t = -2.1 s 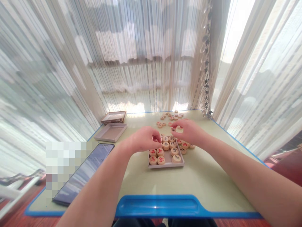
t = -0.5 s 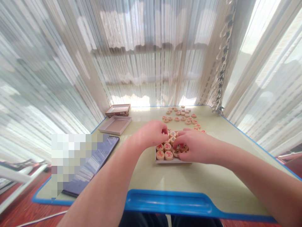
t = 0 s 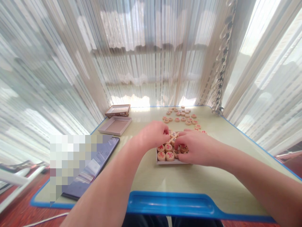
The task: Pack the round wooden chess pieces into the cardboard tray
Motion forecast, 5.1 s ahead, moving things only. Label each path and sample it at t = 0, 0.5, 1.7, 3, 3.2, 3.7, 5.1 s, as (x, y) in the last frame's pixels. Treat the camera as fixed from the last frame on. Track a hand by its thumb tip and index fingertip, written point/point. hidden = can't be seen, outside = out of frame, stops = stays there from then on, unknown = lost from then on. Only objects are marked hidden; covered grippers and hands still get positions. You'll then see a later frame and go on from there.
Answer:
round wooden chess piece with black character: hidden hidden hidden (150, 123) (169, 122) (178, 128) (178, 147)
left hand: (166, 137)/(167, 139) (164, 135)/(165, 139) (152, 124)/(156, 120) (154, 123)/(151, 122) (172, 123)/(170, 122) (174, 126)/(175, 124) (163, 128)/(163, 127)
right hand: (181, 154)/(180, 152) (181, 154)/(179, 153) (177, 147)/(178, 148) (180, 132)/(179, 134) (178, 130)/(174, 123) (179, 132)/(178, 127) (179, 142)/(180, 140)

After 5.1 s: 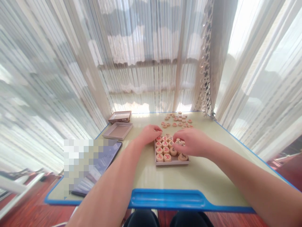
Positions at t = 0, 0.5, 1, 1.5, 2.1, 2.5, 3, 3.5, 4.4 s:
round wooden chess piece with black character: hidden (155, 130) (156, 125) (169, 132) (173, 132) (174, 154) (175, 157) stops
left hand: (161, 133)/(161, 132) (159, 131)/(157, 130) (161, 127)/(159, 123) (173, 135)/(175, 131) (172, 135)/(175, 131) (158, 128)/(161, 129) (159, 129)/(161, 131) (160, 129)/(161, 132) (166, 130)/(169, 134)
right hand: (175, 145)/(176, 144) (174, 142)/(176, 143) (172, 135)/(177, 137) (173, 135)/(171, 129) (173, 136)/(173, 133) (177, 158)/(174, 153) (177, 162)/(176, 156) (178, 162)/(176, 159) (176, 154)/(179, 157)

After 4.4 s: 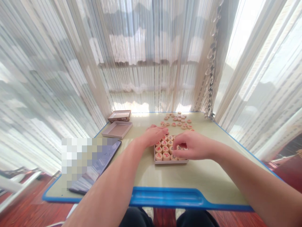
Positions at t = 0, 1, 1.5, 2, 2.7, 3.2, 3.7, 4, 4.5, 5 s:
round wooden chess piece with black character: hidden (155, 127) (170, 128) (174, 133) (181, 151) (176, 155) (175, 157) (174, 156) (166, 156) (167, 156)
left hand: (166, 129)/(168, 134) (157, 130)/(157, 128) (171, 131)/(171, 126) (172, 137)/(173, 127) (162, 124)/(162, 125) (164, 130)/(166, 132) (163, 130)/(163, 134) (161, 129)/(161, 133) (156, 128)/(155, 132) (158, 127)/(156, 132)
right hand: (176, 153)/(178, 155) (172, 139)/(178, 143) (174, 131)/(171, 127) (173, 137)/(170, 133) (180, 157)/(177, 150) (178, 159)/(175, 154) (177, 160)/(175, 156) (176, 155)/(171, 154) (168, 153)/(164, 154) (168, 153)/(166, 154)

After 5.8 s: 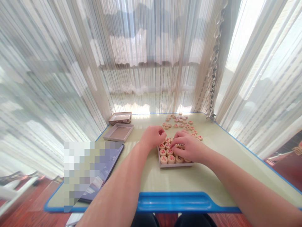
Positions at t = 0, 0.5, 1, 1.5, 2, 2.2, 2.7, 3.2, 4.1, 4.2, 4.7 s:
left hand: (163, 133)/(163, 136) (163, 134)/(162, 138) (163, 133)/(162, 137) (162, 133)/(162, 138) (165, 137)/(165, 137) (165, 137)/(165, 137) (161, 132)/(162, 134) (160, 132)/(161, 134) (159, 139)/(164, 134) stops
right hand: (174, 148)/(171, 149) (172, 150)/(170, 151) (172, 143)/(169, 143) (171, 142)/(168, 142) (174, 141)/(169, 142) (174, 141)/(169, 142) (171, 143)/(166, 144) (164, 151)/(161, 152) (168, 143)/(164, 143) (167, 144)/(164, 145) (167, 144)/(162, 142)

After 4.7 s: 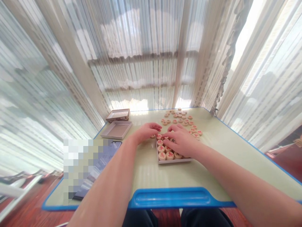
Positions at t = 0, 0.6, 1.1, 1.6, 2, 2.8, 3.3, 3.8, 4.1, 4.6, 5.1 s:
left hand: (158, 135)/(162, 130) (158, 135)/(162, 130) (158, 135)/(162, 129) (159, 134)/(162, 130) (159, 134)/(162, 130) (158, 134)/(164, 133) (157, 135)/(165, 134) (157, 134)/(166, 135) (157, 134)/(165, 135) (156, 131)/(164, 131) (156, 131)/(164, 131)
right hand: (165, 140)/(161, 138) (165, 139)/(162, 139) (181, 125)/(177, 127) (180, 135)/(178, 135) (178, 135)/(179, 134) (180, 132)/(178, 132) (179, 134)/(178, 134) (173, 134)/(171, 135) (175, 132)/(172, 133) (179, 128)/(176, 130) (179, 133)/(177, 133)

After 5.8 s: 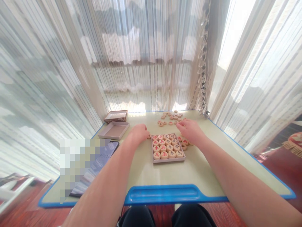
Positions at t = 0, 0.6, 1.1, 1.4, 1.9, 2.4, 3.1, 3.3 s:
left hand: (148, 134)/(147, 133) (151, 128)/(149, 130) stops

